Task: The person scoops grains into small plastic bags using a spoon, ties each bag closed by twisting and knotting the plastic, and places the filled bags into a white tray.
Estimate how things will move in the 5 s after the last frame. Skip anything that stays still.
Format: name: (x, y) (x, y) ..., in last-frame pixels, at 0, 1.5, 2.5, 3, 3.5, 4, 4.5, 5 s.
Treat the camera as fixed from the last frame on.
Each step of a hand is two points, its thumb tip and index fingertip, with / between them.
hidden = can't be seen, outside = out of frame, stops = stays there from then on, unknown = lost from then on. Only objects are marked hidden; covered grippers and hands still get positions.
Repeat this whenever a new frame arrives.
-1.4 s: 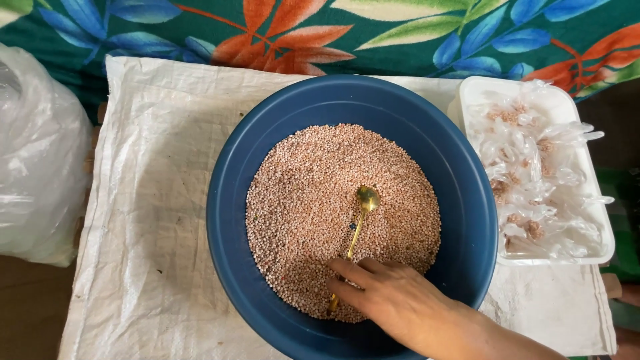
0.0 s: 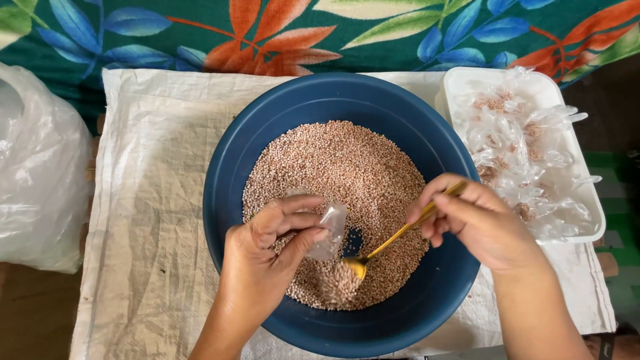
gold long-handled spoon: (398, 235) (417, 219) (345, 238) stops
small clear plastic bag: (320, 225) (311, 208) (323, 221) (341, 224) (355, 192) (353, 200) (411, 186) (436, 178)
left hand: (324, 235)/(323, 217) (319, 229)/(303, 194) (331, 235)/(308, 195) (349, 242)/(328, 203) unknown
right hand: (433, 198)/(420, 209) (478, 179)/(462, 175) (365, 300)/(353, 239) (381, 212)/(380, 202) (401, 171)/(410, 137) (408, 177)/(419, 158) (441, 160)/(448, 144) (550, 110)/(571, 72)

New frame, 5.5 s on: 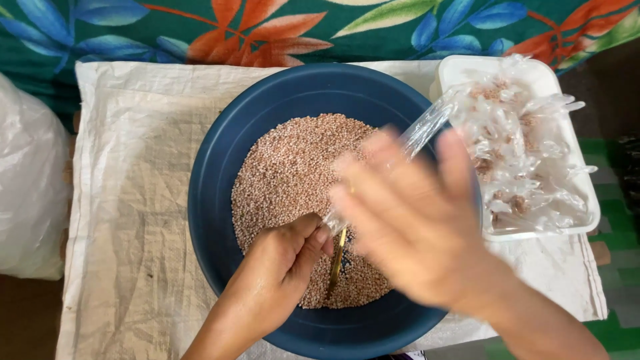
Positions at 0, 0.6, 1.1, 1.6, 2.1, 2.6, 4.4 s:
small clear plastic bag: (338, 220) (340, 226) (393, 307) (358, 229) (356, 237) (347, 232) (579, 142)
left hand: (326, 232)/(326, 258) (316, 245)/(301, 249) (371, 316)/(383, 313) (353, 251)/(346, 236) (352, 243)/(345, 236) (351, 257)/(356, 237) (134, 185)/(121, 155)
right hand: (354, 230)/(357, 176) (409, 230)/(412, 242) (373, 298)/(373, 317) (421, 230)/(384, 215) (357, 250)/(356, 250) (370, 241)/(361, 235) (603, 183)/(600, 188)

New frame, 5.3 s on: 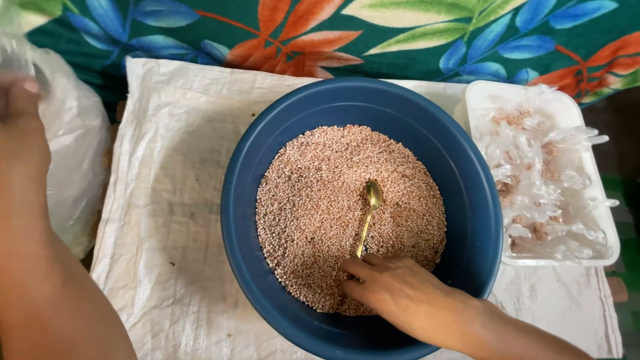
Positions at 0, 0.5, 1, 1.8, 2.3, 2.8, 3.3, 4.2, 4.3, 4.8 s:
gold long-handled spoon: (363, 238) (385, 218) (433, 196) (519, 166) (516, 163) (403, 252) (529, 159) (418, 240) (446, 222) (515, 167)
small clear plastic bag: hidden (343, 197) (324, 218) (357, 230) (354, 227) (350, 230) (353, 230) (352, 228) (355, 230) (351, 221)
right hand: (365, 297)/(353, 291) (371, 289)/(360, 285) (472, 184)/(447, 173) outside outside (431, 216)/(415, 225) outside (464, 208)/(448, 210) (516, 194)/(496, 191) outside

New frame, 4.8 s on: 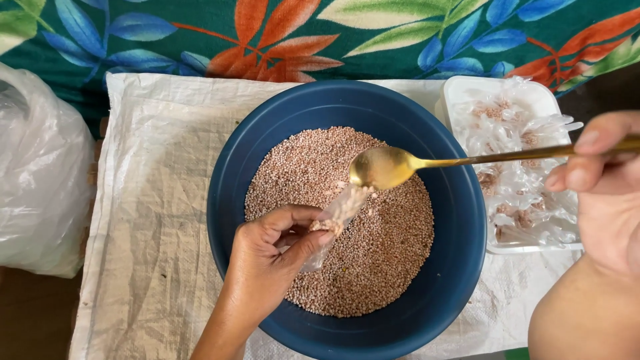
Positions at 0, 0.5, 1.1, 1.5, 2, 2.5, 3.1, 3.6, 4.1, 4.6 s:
gold long-handled spoon: (480, 159) (349, 250) stops
small clear plastic bag: (333, 222) (339, 222) (366, 184) (444, 179) (425, 169) (351, 232) (383, 257) (366, 257) (351, 215) (363, 241)
left hand: (329, 239)/(328, 220) (339, 229)/(341, 218) (382, 199)/(398, 198) (372, 231)/(370, 259) (325, 240)/(318, 267) (311, 234)/(308, 247) (370, 269)/(374, 264) (378, 275)/(360, 256) (345, 224)/(342, 230) (359, 254)/(357, 244)
right hand: outside/(619, 144) (362, 306)/(348, 273) (389, 175)/(383, 165) (573, 88)/(542, 91) (358, 248)/(370, 192) (423, 224)/(423, 234) (371, 278)/(373, 307) (379, 255)/(383, 267) (353, 255)/(359, 238) (378, 245)/(379, 239)

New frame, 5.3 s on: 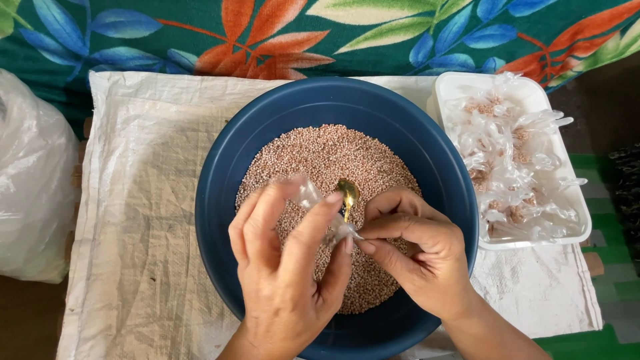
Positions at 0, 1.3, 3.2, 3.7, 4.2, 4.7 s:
gold long-handled spoon: (346, 217) (346, 217) (346, 217) (346, 217) (312, 245) (333, 241)
small clear plastic bag: (342, 229) (354, 259) (452, 208) hidden hidden hidden
left hand: (345, 231)/(342, 206) (347, 262)/(342, 277) (348, 276)/(349, 251) unknown
right hand: (359, 242)/(356, 238) (364, 253)/(388, 261) (470, 202)/(483, 194) (374, 278)/(348, 270) (362, 294)/(334, 285) (362, 289)/(341, 285)

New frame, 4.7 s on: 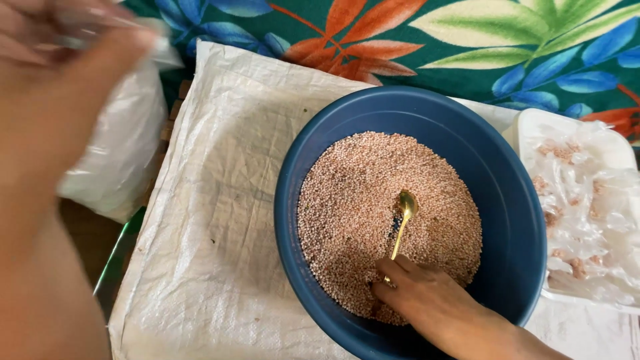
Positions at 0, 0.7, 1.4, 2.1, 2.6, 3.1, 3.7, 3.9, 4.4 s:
gold long-handled spoon: (396, 248) (426, 254) (407, 242) (446, 262) (565, 208) (576, 185) (573, 187) stops
small clear plastic bag: (130, 35) (438, 244) (399, 244) (383, 249) (378, 256) (375, 258) (370, 253) (374, 262) (380, 239)
left hand: (139, 34)/(107, 27) (439, 284)/(423, 217) (406, 228)/(381, 232) (388, 234)/(397, 221) (385, 241)/(391, 232) (392, 243)/(384, 233) (387, 235)/(388, 224) (398, 251)/(392, 218) (390, 215)/(383, 245)
right hand: (401, 303)/(381, 293) (431, 243)/(420, 257) (388, 295)/(378, 289) (470, 235)/(449, 231) outside outside outside outside outside

